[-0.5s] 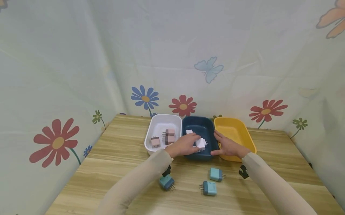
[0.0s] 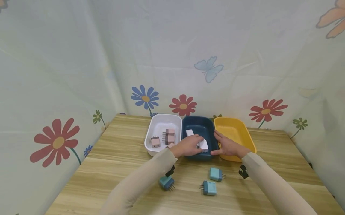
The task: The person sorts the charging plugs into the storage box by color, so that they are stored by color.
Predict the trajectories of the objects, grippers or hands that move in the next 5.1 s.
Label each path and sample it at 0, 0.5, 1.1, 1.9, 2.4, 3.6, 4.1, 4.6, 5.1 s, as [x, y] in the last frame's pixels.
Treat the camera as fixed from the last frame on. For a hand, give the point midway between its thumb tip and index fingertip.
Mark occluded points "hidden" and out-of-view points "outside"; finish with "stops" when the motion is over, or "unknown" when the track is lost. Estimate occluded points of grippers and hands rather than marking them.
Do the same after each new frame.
white charging plug: [203, 145] [205, 146] [208, 151] stops
teal charging plug: [167, 182] [167, 182] [167, 182] [167, 182] [167, 182] [168, 181] [168, 181] [174, 175] [192, 167]
left hand: [199, 144] [202, 145] [201, 142] [195, 143] [186, 154] [168, 179] [165, 182] [172, 176] [191, 166]
right hand: [207, 141] [207, 141] [208, 141] [208, 141] [221, 140] [242, 143] stops

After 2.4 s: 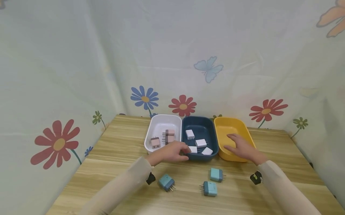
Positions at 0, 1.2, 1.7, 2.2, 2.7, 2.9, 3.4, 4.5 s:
teal charging plug: [167, 183] [168, 182] [168, 182] [173, 176] [192, 167] [198, 160] [213, 149] [221, 141]
left hand: [186, 155] [168, 180] [165, 182] [172, 176] [191, 167] [197, 160] [211, 148] [218, 140]
right hand: [221, 140] [241, 143] stops

